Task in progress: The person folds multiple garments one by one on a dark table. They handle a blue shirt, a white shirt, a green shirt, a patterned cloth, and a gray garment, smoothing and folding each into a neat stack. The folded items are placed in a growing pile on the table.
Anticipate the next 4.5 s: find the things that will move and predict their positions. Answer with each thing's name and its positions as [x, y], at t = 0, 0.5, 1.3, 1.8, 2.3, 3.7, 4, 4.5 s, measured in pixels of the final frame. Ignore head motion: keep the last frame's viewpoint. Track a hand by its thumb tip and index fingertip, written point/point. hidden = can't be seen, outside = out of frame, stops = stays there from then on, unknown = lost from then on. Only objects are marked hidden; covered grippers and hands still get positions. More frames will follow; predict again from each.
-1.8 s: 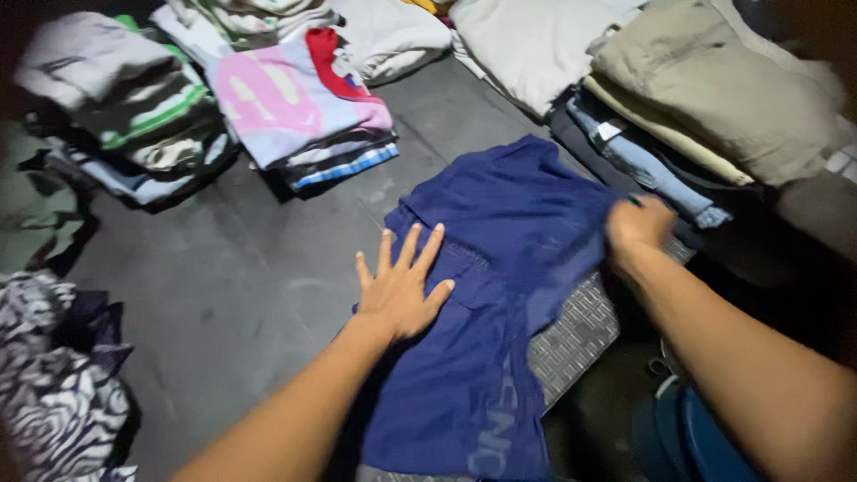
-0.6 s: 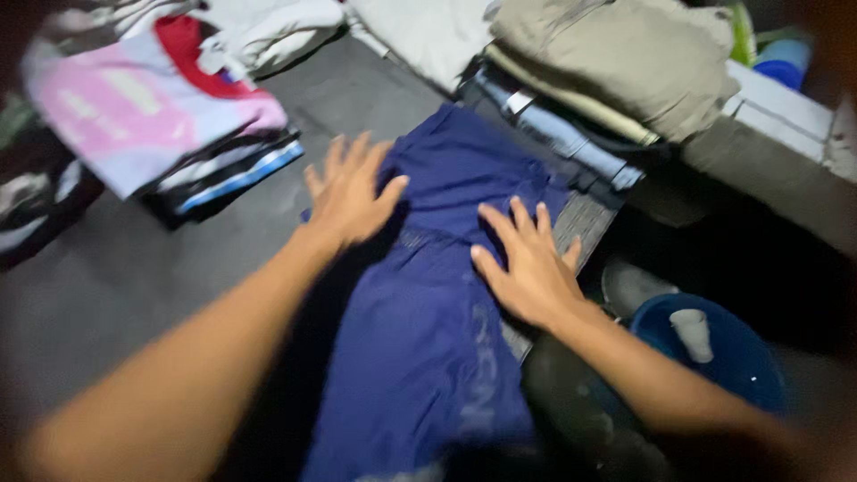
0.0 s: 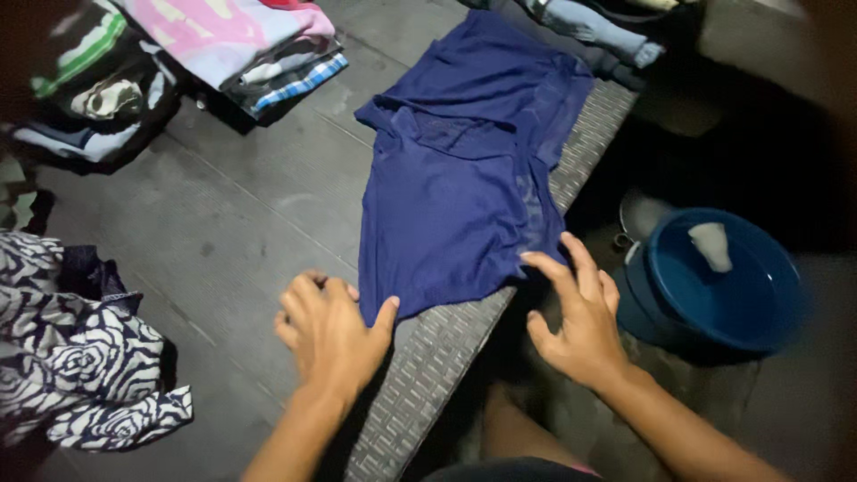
navy blue lettered shirt: [466, 167] [477, 171] [512, 131] [502, 92] [507, 113] [510, 124] [491, 93] [487, 102]
left hand: [393, 303]/[349, 289] [310, 242]/[303, 253] [513, 43]/[471, 4] [564, 198]/[535, 130] [530, 200]/[526, 158] [473, 179]/[476, 165] [424, 64]/[419, 96] [452, 104]/[389, 100]
right hand: [529, 315]/[530, 258] [547, 297]/[535, 281] [609, 130]/[605, 129] [609, 164]/[561, 118] [619, 171]/[574, 142] [588, 134]/[567, 130] [537, 10]/[534, 9] [520, 109]/[527, 61]

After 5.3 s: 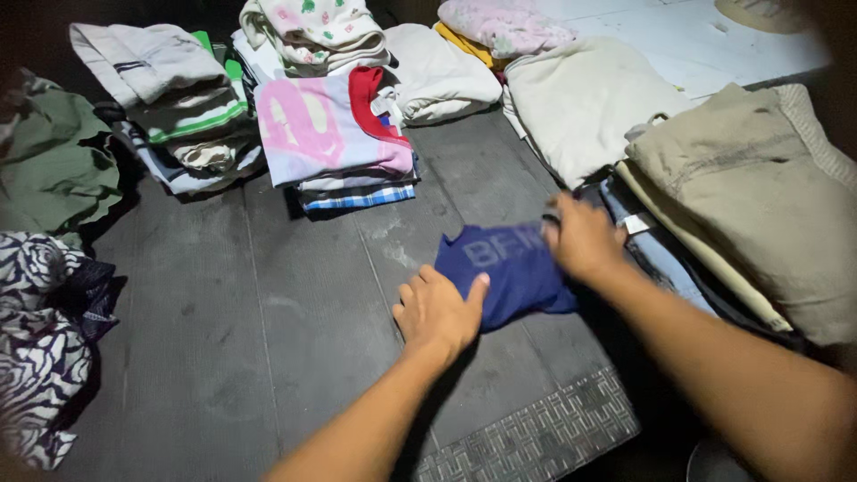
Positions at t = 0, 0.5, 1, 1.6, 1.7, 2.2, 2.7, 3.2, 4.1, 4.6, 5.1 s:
navy blue lettered shirt: [506, 270] [446, 244] [353, 268] [130, 24] outside [131, 32] [119, 67] [87, 76] [111, 31] [93, 30] [118, 47]
white shirt with green trim: hidden outside outside outside outside outside outside outside [104, 209] [114, 197] [111, 196]
plain white garment: hidden outside outside outside outside outside outside outside [169, 333] [205, 319] [134, 386]
left hand: [478, 283]/[427, 278] [446, 198]/[455, 199] [299, 244]/[322, 246] [85, 305]/[112, 300] [60, 304]/[94, 302] outside outside outside [174, 472]/[187, 456] [214, 437]/[221, 423] [139, 320]/[145, 316]
right hand: [546, 225]/[556, 206] [527, 200]/[504, 217] [390, 259]/[358, 270] [184, 69]/[181, 33] [123, 29]/outside [135, 13]/[152, 58] [154, 73]/[216, 72] [115, 123]/[170, 75] [117, 67]/[177, 31] [89, 52]/[151, 20] [73, 92]/[141, 31]

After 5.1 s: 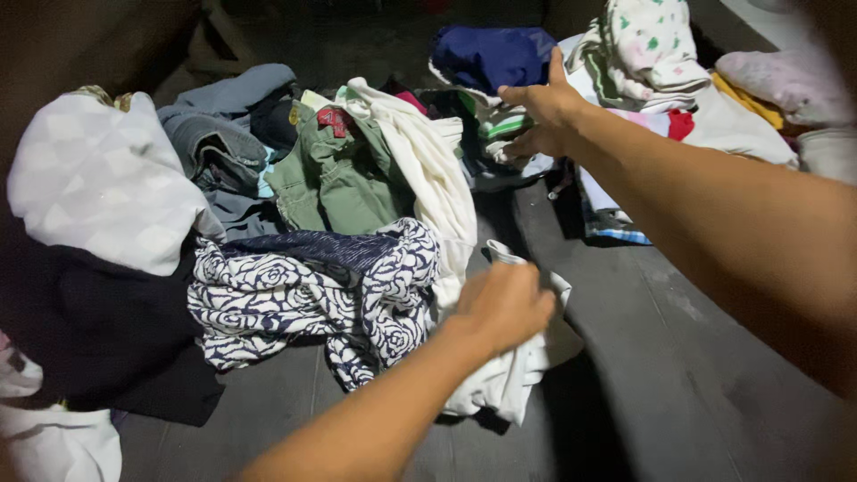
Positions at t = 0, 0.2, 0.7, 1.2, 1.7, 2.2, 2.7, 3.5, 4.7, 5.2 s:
white shirt with green trim: [428, 174] [417, 164] [431, 201] [642, 348] outside [708, 388] [803, 395] outside outside outside
plain white garment: [516, 355] [493, 384] [490, 429] outside outside outside outside outside stops
left hand: [546, 299]/[527, 294] [491, 244]/[489, 226] [424, 269]/[414, 199] [517, 281]/[539, 245] [706, 239]/[680, 231] [784, 429]/[721, 369] [638, 275]/[632, 257] [814, 241]/[794, 239] outside [649, 180]/[763, 193]
right hand: [503, 90]/[559, 50] [519, 124]/[548, 85] [491, 376]/[495, 337] outside outside outside/[847, 358] [854, 429]/[849, 380] [822, 343]/[770, 323] outside outside

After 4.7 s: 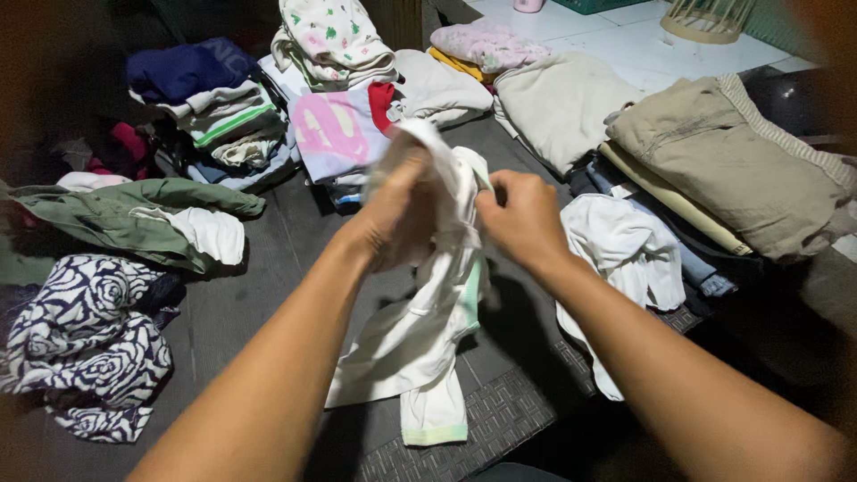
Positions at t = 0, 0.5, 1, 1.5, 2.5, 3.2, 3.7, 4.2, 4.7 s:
white shirt with green trim: [428, 274] [431, 240] [459, 261] [485, 287] [405, 296] [402, 327] [407, 333] [431, 325] [417, 317]
left hand: [420, 147]/[473, 179] [256, 147]/[347, 130] [366, 188]/[401, 199] [408, 262]/[406, 229] [312, 324]/[310, 323] [324, 285]/[309, 308] [354, 257]/[328, 243] [379, 246]/[353, 232] [363, 241]/[347, 238]
right hand: [477, 191]/[476, 191] [572, 164]/[538, 164] [588, 166]/[561, 173] [588, 196]/[558, 207] [529, 362]/[537, 353] [514, 328]/[516, 311] [490, 283]/[500, 276] [517, 257]/[517, 251] [506, 237]/[501, 233]

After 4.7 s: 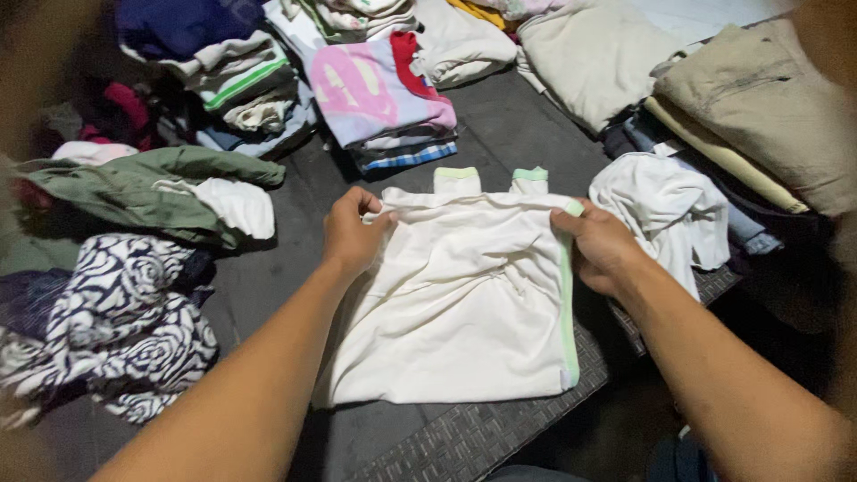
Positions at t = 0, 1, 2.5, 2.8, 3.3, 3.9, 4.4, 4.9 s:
white shirt with green trim: [455, 297] [427, 298] [401, 311] [423, 312] [411, 313] [435, 235] [422, 263] [424, 254]
left hand: [392, 217]/[373, 214] [546, 312]/[536, 233] [519, 340]/[506, 293] [451, 426]/[436, 320] [312, 400]/[346, 359] [349, 185]/[341, 162] [388, 261]/[378, 218] [424, 250]/[365, 226]
right hand: [552, 210]/[544, 206] [533, 193]/[559, 169] [460, 235]/[455, 219] [500, 291]/[467, 259] [535, 402]/[520, 381] [550, 204]/[551, 190] [465, 274]/[465, 240] [476, 247]/[490, 222]

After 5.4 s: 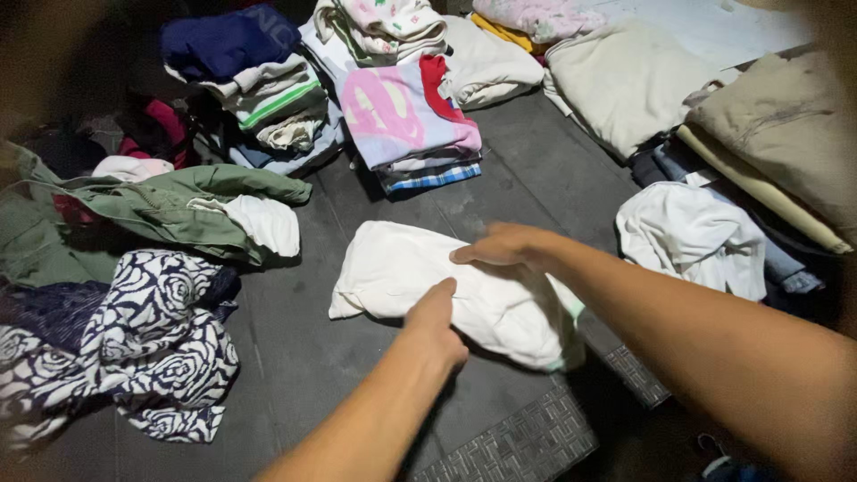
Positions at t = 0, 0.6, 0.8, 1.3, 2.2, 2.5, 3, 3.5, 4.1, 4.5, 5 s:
white shirt with green trim: [455, 288] [520, 173] [523, 291] [513, 291] [426, 204] [412, 90] [395, 90] [399, 97] [396, 103] stops
plain white garment: [690, 241] [690, 241] [690, 241] [690, 241] [690, 241] [690, 241] [690, 241] [690, 241] [690, 241] [688, 278] [558, 261]
left hand: [455, 279]/[466, 290] [504, 235]/[487, 189] [490, 291]/[470, 284] [484, 280]/[441, 277] [411, 217]/[423, 203] [350, 185]/[356, 178] [337, 200]/[342, 194] [332, 212]/[337, 210] [392, 220]/[397, 217] [460, 247]/[463, 248] [557, 281]/[524, 254]
right hand: [458, 260]/[479, 262] [542, 233]/[531, 197] [549, 284]/[539, 284] [544, 272]/[561, 270] [454, 211]/[439, 215] [455, 87]/[436, 89] [377, 134]/[381, 88] [373, 135]/[383, 97] [504, 166]/[528, 116] [693, 255]/[747, 240] [632, 181]/[604, 184]

